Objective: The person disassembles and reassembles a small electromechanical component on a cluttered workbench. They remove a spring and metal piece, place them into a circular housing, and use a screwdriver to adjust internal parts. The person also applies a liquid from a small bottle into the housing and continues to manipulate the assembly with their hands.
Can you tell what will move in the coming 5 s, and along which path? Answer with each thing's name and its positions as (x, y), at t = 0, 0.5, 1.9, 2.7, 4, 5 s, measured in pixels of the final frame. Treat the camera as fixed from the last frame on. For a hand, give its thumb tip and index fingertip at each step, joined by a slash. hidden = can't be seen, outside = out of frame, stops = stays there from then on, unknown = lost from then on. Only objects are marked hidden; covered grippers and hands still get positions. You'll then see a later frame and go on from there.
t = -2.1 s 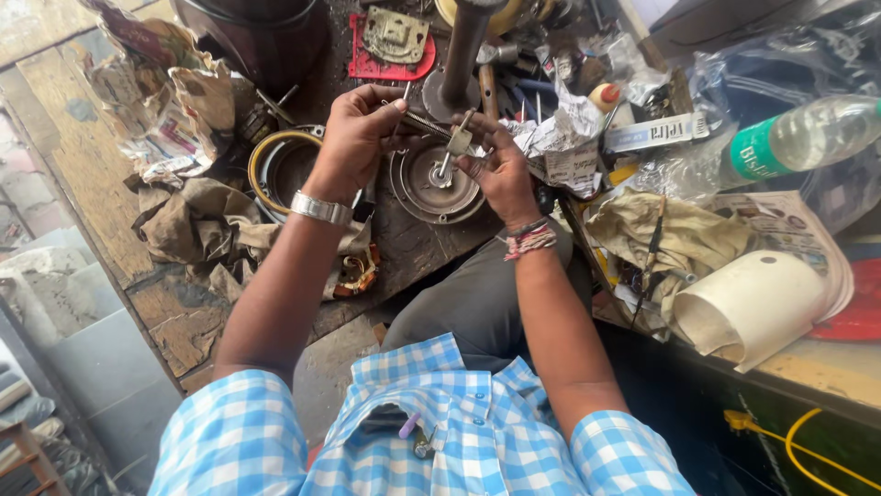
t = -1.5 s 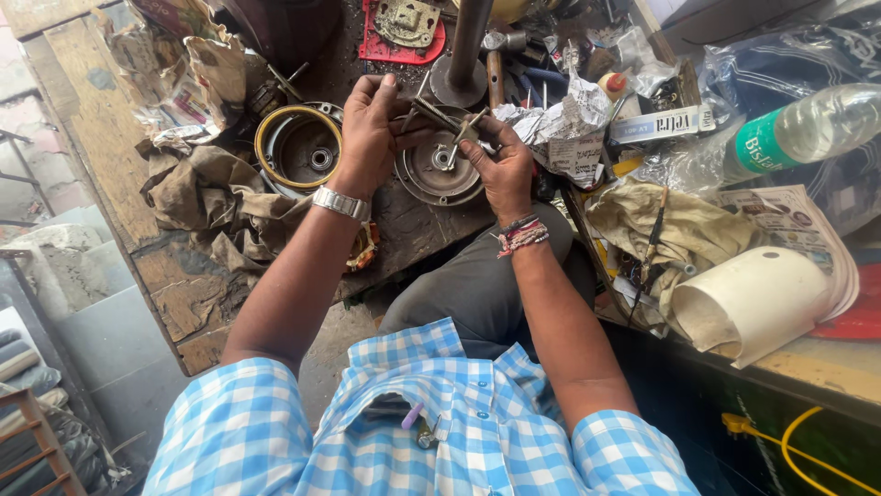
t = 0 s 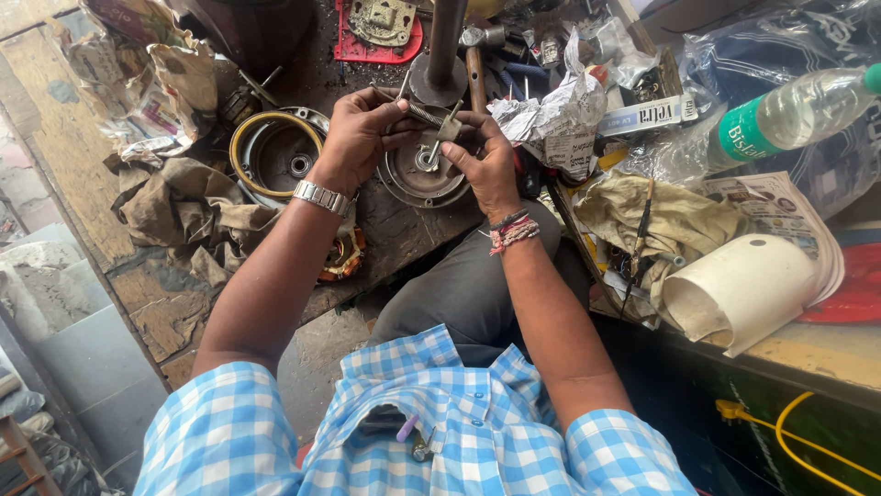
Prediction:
metal T-handle puller tool with pale collar: (429, 120) (429, 112) (414, 109) (397, 112) (420, 137) (423, 141)
left hand: (401, 98)/(406, 96) (386, 77)/(401, 74) (386, 86)/(388, 84) (391, 97)/(395, 84) (421, 127)/(420, 112) (426, 142)/(447, 108)
right hand: (446, 147)/(459, 117) (450, 140)/(459, 113) (452, 128)/(451, 123) outside (471, 150)/(472, 139) (457, 153)/(458, 144)

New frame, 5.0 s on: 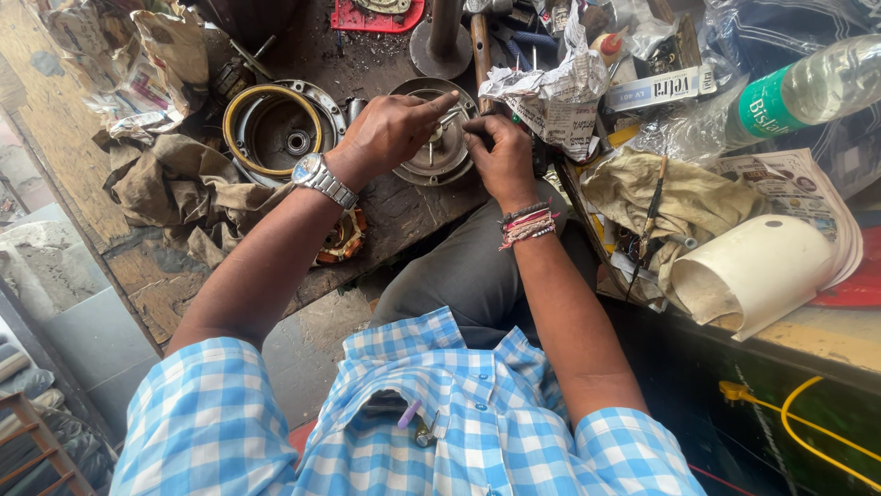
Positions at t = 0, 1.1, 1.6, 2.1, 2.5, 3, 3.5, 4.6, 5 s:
left hand: (435, 124)/(458, 89) (434, 111)/(432, 107) (433, 112)/(420, 114) (430, 115)/(421, 113) (431, 118)/(422, 112) (435, 119)/(426, 112) (442, 106)/(427, 115) (440, 142)/(430, 116) (450, 140)/(430, 116)
right hand: (467, 135)/(467, 126) (464, 138)/(464, 130) (477, 133)/(468, 131) (468, 140)/(457, 130) (451, 133)/(461, 129) (475, 138)/(468, 127) (431, 188)/(413, 152) (417, 200)/(414, 149) (416, 195)/(416, 146)

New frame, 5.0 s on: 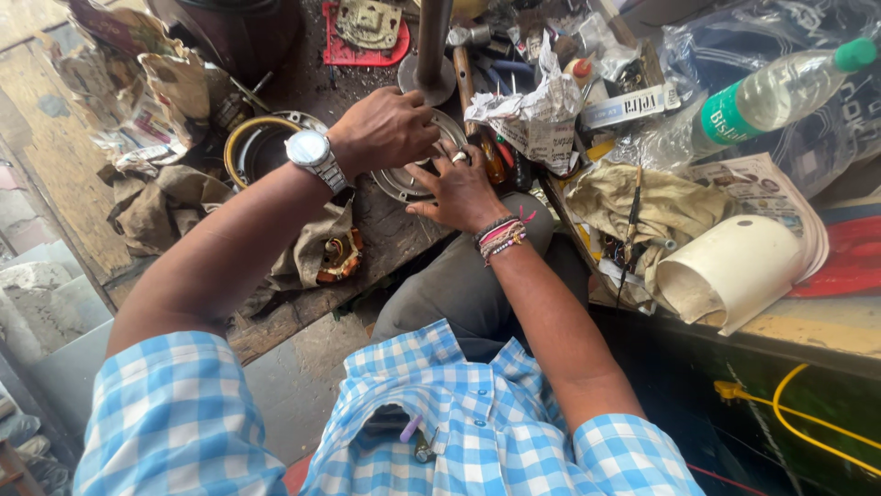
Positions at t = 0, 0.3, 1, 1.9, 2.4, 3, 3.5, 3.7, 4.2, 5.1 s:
metal T-handle puller tool with pale collar: (432, 146) hidden hidden hidden (419, 155) (418, 152) (424, 165) (419, 161) (418, 157) (415, 150)
left hand: (442, 157)/(422, 137) (433, 109)/(420, 113) (445, 153)/(433, 140) (420, 134)/(409, 131) (411, 171)/(430, 143) (419, 135)/(402, 133) (422, 184)/(441, 142) (412, 172)/(415, 149) (429, 151)/(437, 119) (401, 179)/(434, 141)
right hand: (412, 212)/(410, 166) (403, 206)/(405, 166) (421, 213)/(416, 174) (391, 204)/(398, 166) (421, 217)/(405, 176) (407, 208)/(402, 167) (428, 222)/(424, 188) (425, 221)/(412, 184) (409, 219)/(405, 181) (408, 220)/(399, 176)

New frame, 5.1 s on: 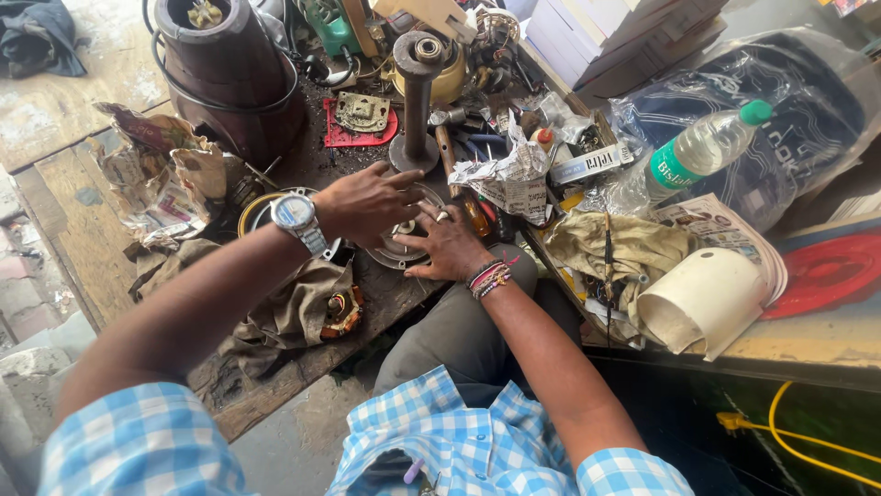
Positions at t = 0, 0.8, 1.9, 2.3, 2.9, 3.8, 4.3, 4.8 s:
metal T-handle puller tool with pale collar: (407, 215) hidden (413, 206) (412, 208) (411, 211) (394, 191) (383, 178) (408, 194)
left hand: (397, 240)/(424, 206) (411, 232)/(413, 212) (403, 203)/(407, 191) (432, 215)/(414, 205) (420, 180)/(409, 192) (412, 192)/(406, 201) (362, 160)/(366, 167) (374, 180)/(378, 189)
right hand: (405, 278)/(395, 239) (403, 274)/(402, 238) (425, 265)/(402, 234) (418, 271)/(398, 234) (416, 272)/(399, 229) (417, 274)/(398, 232) (452, 192)/(458, 178) (422, 222)/(433, 178)

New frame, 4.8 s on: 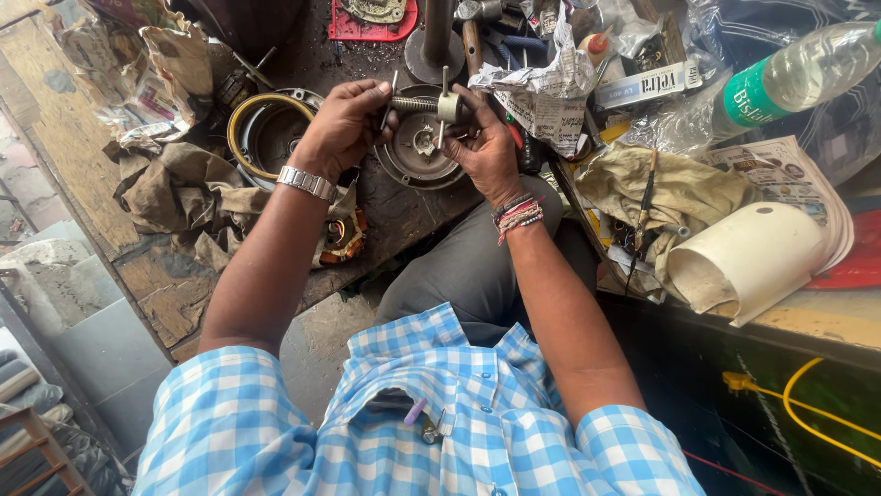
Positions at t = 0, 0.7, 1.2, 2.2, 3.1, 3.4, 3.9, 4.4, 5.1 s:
metal T-handle puller tool with pale collar: (424, 105) (418, 117) (424, 112) (421, 114) (424, 104) (411, 111) (344, 0) outside (384, 38)
left hand: (385, 84)/(389, 95) (389, 95)/(391, 106) (388, 85)/(393, 98) (383, 87)/(388, 87) (385, 84)/(391, 85) (376, 87)/(380, 89) outside outside (348, 22)/(355, 21)
right hand: (438, 141)/(455, 87) (442, 143)/(446, 109) (441, 136)/(447, 104) (459, 116)/(462, 113) (451, 126)/(458, 97) (436, 136)/(443, 106) (456, 117)/(465, 94) (449, 121)/(453, 100) (446, 126)/(460, 85)

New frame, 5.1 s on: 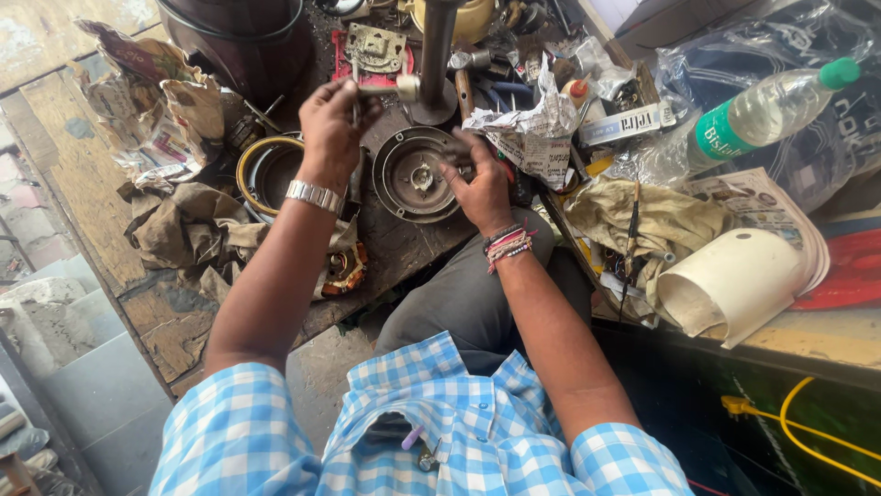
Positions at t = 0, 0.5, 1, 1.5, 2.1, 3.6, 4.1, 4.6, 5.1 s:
metal T-handle puller tool with pale collar: (384, 88) (429, 143) (433, 138) (345, 68) (395, 72) (426, 144) stops
left hand: (351, 75)/(357, 73) (388, 111)/(397, 122) (395, 107)/(403, 117) (312, 59)/(327, 67) (368, 52)/(379, 57) (400, 123)/(403, 128) (400, 124)/(404, 128) (390, 112)/(410, 120) (399, 124)/(403, 130)
right hand: (442, 165)/(454, 129) (440, 172)/(450, 139) (442, 169)/(455, 136) (459, 148)/(489, 111) (454, 150)/(469, 123) (461, 157)/(446, 162) (440, 168)/(451, 147) stops

